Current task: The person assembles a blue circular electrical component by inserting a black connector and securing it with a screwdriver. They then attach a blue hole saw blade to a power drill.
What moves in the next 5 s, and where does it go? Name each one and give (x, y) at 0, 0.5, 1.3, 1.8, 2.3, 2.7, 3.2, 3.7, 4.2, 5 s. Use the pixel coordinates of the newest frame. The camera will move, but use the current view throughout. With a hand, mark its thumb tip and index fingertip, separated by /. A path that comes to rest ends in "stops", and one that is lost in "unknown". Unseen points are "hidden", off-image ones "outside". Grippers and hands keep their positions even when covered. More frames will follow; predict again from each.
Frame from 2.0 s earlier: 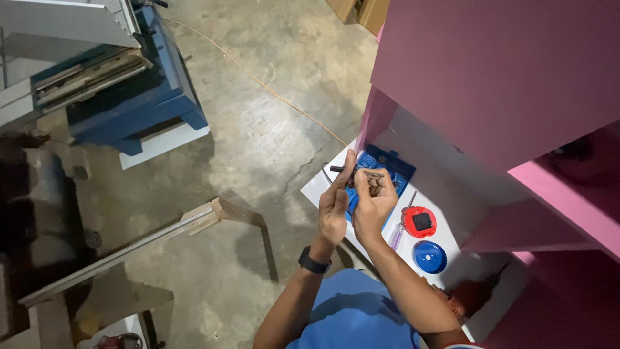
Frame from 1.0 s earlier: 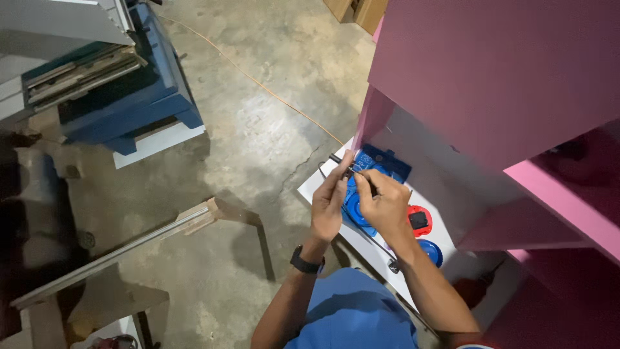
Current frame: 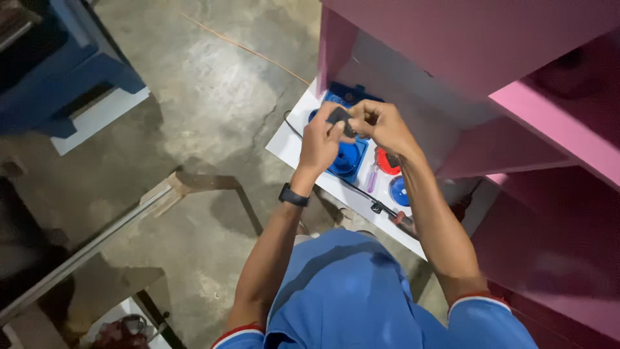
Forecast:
large blue hole saw: (316, 117) (316, 117) (321, 126) (302, 124) (314, 127) (315, 137) (321, 135) (352, 141) (394, 158) (395, 156)
black arbor with pilot drill bit: (353, 122) (397, 173) (410, 229) (394, 203) (407, 211) (426, 236) (424, 253) (416, 253) (449, 293) (465, 304)
black metal drive plate: (341, 120) (398, 154) (406, 230) (393, 206) (404, 210) (426, 238) (421, 255) (415, 254) (446, 296) (461, 305)
left hand: (349, 125)/(353, 111) (350, 115)/(350, 114) (311, 122)/(311, 117) (296, 134)/(308, 115) (289, 114)/(314, 107) (299, 128)/(313, 128) (308, 122)/(317, 126) (347, 133)/(350, 131) (386, 171)/(403, 147) (394, 142)/(402, 132)
right hand: (348, 123)/(350, 119) (395, 172)/(399, 167) (406, 232)/(410, 229) (394, 208)/(402, 216) (403, 210)/(415, 220) (426, 237)/(435, 246) (423, 254)/(427, 263) (415, 256)/(418, 265) (446, 295)/(452, 303) (460, 308)/(467, 311)

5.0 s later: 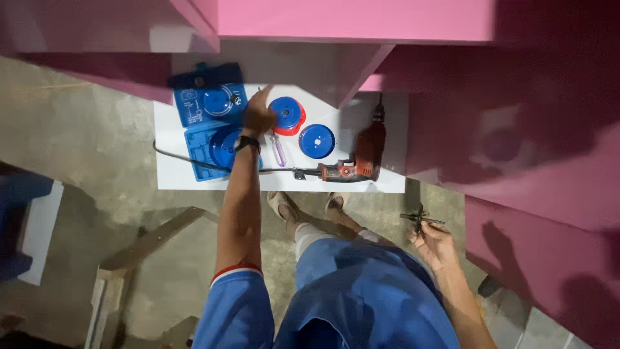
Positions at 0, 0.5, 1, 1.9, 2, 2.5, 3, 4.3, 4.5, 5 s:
large blue hole saw: (285, 112) (275, 104) (229, 143) (226, 145) (226, 145) (226, 145) (226, 145) (226, 145) (226, 145) (152, 176)
small blue hole saw: (217, 101) (217, 101) (217, 101) (221, 91) (232, 100) (269, 103) (288, 113) (197, 103) stops
black arbor with pilot drill bit: (421, 218) (418, 213) (384, 209) (380, 228) (379, 223) (400, 223) (412, 220) (380, 214) (368, 209) (278, 188)
black metal drive plate: (418, 221) (416, 216) (383, 212) (378, 231) (378, 225) (399, 226) (410, 223) (380, 217) (366, 212) (277, 187)
left hand: (272, 100)/(275, 83) (292, 114)/(265, 85) (243, 154)/(218, 129) (223, 97)/(216, 95) (223, 107)/(235, 112) (283, 108)/(271, 86) (290, 127)/(295, 96) (240, 147)/(228, 126) (239, 164)/(230, 127) (179, 166)/(199, 138)
right hand: (420, 224)/(425, 224) (417, 218)/(413, 213) (386, 214)/(386, 212) (380, 234)/(385, 235) (379, 229)/(381, 220) (400, 228)/(401, 223) (412, 224)/(410, 217) (380, 221)/(381, 214) (367, 214)/(368, 208) (282, 195)/(280, 173)

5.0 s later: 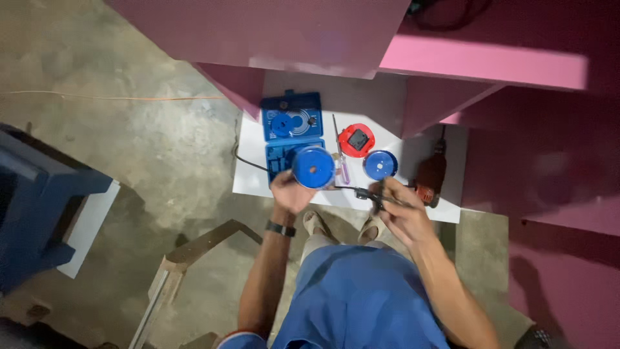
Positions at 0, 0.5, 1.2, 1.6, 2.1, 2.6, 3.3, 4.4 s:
large blue hole saw: (314, 168) (282, 190) (311, 196) (334, 184) (340, 179) (336, 185) (302, 168) (323, 181)
black arbor with pilot drill bit: (378, 198) (333, 179) (325, 176) (334, 171) (345, 178) (345, 158) (362, 158) (334, 166)
black metal drive plate: (378, 197) (324, 178) (319, 173) (327, 168) (337, 174) (345, 150) (354, 162) hidden
left hand: (292, 170)/(313, 148) (283, 193)/(290, 141) (306, 173)/(307, 146) (323, 169)/(320, 149) (312, 161)/(337, 146) (309, 180)/(306, 146) (272, 164)/(281, 148) (335, 194)/(289, 156)
right hand: (383, 205)/(381, 185) (325, 181)/(328, 172) (326, 172)/(323, 167) (335, 166)/(330, 157) (348, 172)/(352, 169) (358, 151)/(349, 131) (357, 167)/(357, 148) (325, 169)/(321, 171)

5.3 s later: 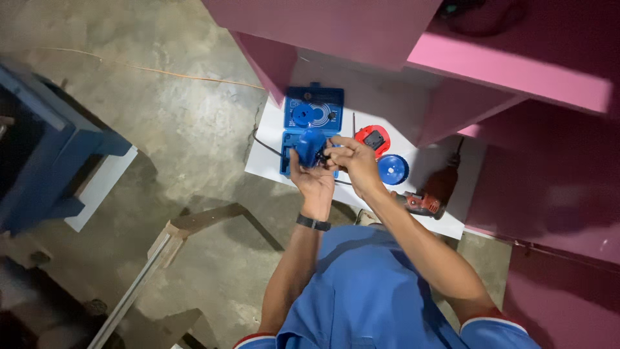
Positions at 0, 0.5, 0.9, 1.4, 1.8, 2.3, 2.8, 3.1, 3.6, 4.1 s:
large blue hole saw: (310, 148) (315, 151) (314, 146) (303, 144) (342, 179) (340, 180) (341, 188) (350, 187) (341, 179) (352, 181)
black arbor with pilot drill bit: (325, 156) (331, 158) (342, 161) (357, 155) (360, 141) (342, 137) (344, 136) (349, 138) (376, 124) (364, 145)
black metal drive plate: (321, 155) (325, 157) (332, 158) (357, 158) (360, 142) (338, 136) (330, 151) (331, 156) (332, 143) (331, 141)
left hand: (287, 146)/(310, 138) (297, 151)/(313, 142) (293, 154)/(305, 144) (279, 153)/(290, 142) (343, 151)/(344, 151) (343, 142)/(346, 127) (332, 156)/(338, 143) (331, 158)/(327, 142) (321, 150)/(323, 158) (323, 155)/(328, 153)
right hand: (332, 156)/(333, 139) (331, 165)/(333, 155) (337, 163)/(336, 163) (355, 164)/(354, 161) (355, 152)/(357, 144) (339, 149)/(335, 142) (347, 146)/(339, 130) (346, 144)/(342, 133) (366, 133)/(368, 113) (352, 152)/(357, 135)

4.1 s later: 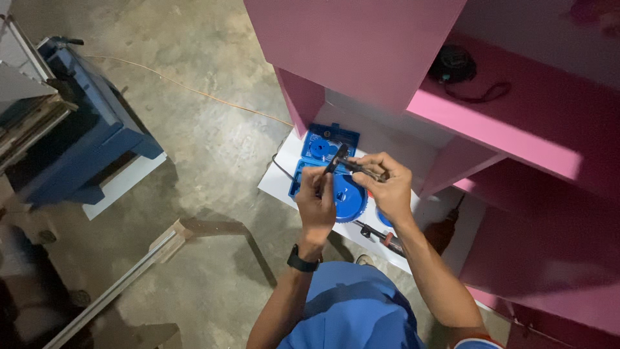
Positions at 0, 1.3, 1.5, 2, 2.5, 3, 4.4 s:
large blue hole saw: (347, 199) (349, 206) (343, 201) (330, 191) (321, 195) (321, 197) (295, 234)
black arbor with pilot drill bit: (362, 170) (356, 161) (354, 162) (343, 143) (343, 150) (315, 149) (291, 170)
black metal drive plate: (335, 161) (347, 151) (345, 147) hidden hidden hidden hidden
left hand: (326, 172)/(331, 171) (337, 175)/(341, 158) (336, 174)/(349, 153) (330, 179)/(322, 149) (318, 158)/(319, 141) (319, 166)/(325, 153) (293, 188)/(276, 155)
right hand: (351, 173)/(357, 161) (359, 170)/(362, 133) (355, 169)/(358, 129) (349, 151)/(347, 138) (348, 151)/(340, 144) (327, 153)/(324, 134) (311, 177)/(297, 137)

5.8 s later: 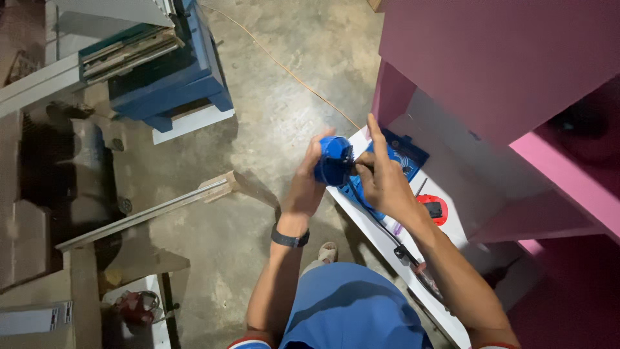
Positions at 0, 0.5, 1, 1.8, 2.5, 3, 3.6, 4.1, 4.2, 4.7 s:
large blue hole saw: (333, 161) (352, 157) (364, 150) (353, 147) (361, 148) (376, 148) (387, 147) (365, 153) (353, 159) (248, 194)
black arbor with pilot drill bit: hidden hidden hidden (355, 146) (366, 143) (368, 147) (383, 148) (323, 168) (313, 172) (267, 187)
black metal drive plate: (349, 163) (357, 155) (369, 154) (356, 145) (366, 144) (376, 148) (391, 149) (370, 154) (355, 160) hidden
left hand: (316, 144)/(328, 131) (340, 143)/(353, 127) (372, 164)/(364, 131) (351, 148)/(348, 144) (352, 146)/(346, 124) (374, 155)/(373, 142) (383, 148)/(359, 98) (367, 156)/(367, 135) (356, 163)/(357, 143) (241, 192)/(260, 181)
right hand: (362, 169)/(373, 116) (371, 166)/(376, 113) (376, 171)/(388, 110) (400, 136)/(402, 112) (355, 185)/(376, 113) (361, 179)/(391, 121) (369, 178)/(408, 122) (346, 180)/(386, 131) (350, 192)/(379, 133) (426, 201)/(427, 196)

